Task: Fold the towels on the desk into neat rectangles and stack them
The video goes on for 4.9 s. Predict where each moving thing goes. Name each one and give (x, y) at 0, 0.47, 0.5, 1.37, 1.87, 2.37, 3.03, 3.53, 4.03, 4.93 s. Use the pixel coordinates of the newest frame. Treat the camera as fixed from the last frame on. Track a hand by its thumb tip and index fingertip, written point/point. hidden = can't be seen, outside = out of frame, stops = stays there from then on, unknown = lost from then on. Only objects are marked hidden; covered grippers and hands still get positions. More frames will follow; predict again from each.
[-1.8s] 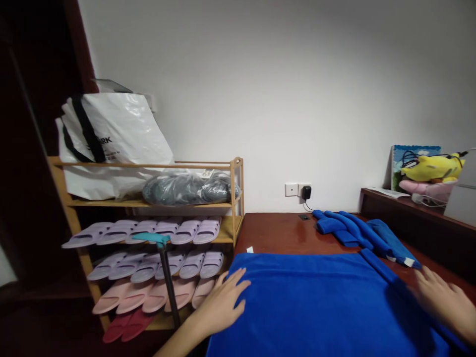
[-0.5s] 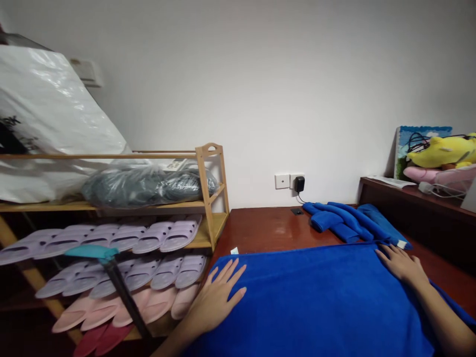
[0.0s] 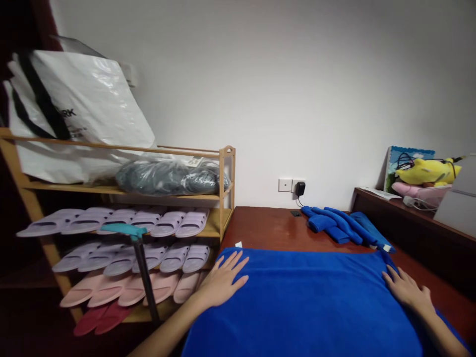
left hand: (249, 278)/(250, 260) (238, 283)/(240, 266) (239, 279)/(240, 264) (243, 257)/(242, 243) stops
right hand: (385, 274)/(388, 267) (388, 281)/(389, 270) (388, 281)/(389, 270) (366, 263)/(365, 255) unknown

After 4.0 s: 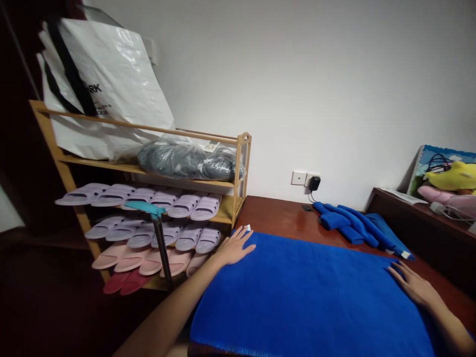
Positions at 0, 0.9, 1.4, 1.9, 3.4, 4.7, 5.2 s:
blue towel: (312, 293) (312, 293) (312, 293) (312, 293) hidden (323, 267) (316, 245)
left hand: (255, 246)/(254, 232) (250, 242)/(247, 226) (238, 311)/(244, 275) (262, 279)/(266, 248) unknown

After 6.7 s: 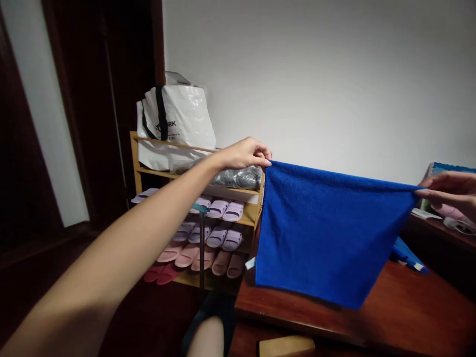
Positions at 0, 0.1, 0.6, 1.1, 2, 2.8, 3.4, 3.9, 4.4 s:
blue towel: (327, 233) (325, 237) (298, 275) (293, 266) (296, 271) stops
left hand: (272, 165)/(270, 165) (270, 165)/(268, 165) (267, 222)/(266, 221) (270, 233)/(270, 228) (288, 265)/(285, 248) (291, 294)/(294, 269) (289, 240)/(285, 231) (294, 248)/(295, 239) (294, 289)/(296, 267)

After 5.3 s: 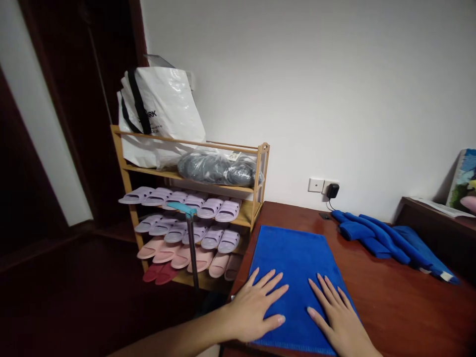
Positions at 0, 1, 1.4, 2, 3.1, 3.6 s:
blue towel: (296, 278) (295, 267) (292, 264) (292, 249) (286, 222) (286, 224)
left hand: (284, 325)/(292, 288) (289, 271)/(288, 251) (287, 259)/(285, 244) (291, 280)/(293, 257) unknown
right hand: (310, 311)/(310, 280) (303, 271)/(307, 252) (298, 262)/(304, 247) (293, 269)/(297, 252) (285, 232)/(289, 223) (342, 253)/(344, 246)

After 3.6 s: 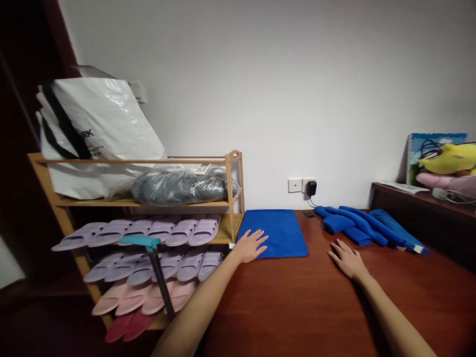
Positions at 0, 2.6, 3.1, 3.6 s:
blue towel: (346, 228) hidden (319, 319) (303, 321)
left hand: (268, 249)/(271, 237) (273, 263)/(275, 252) outside/(313, 323) outside

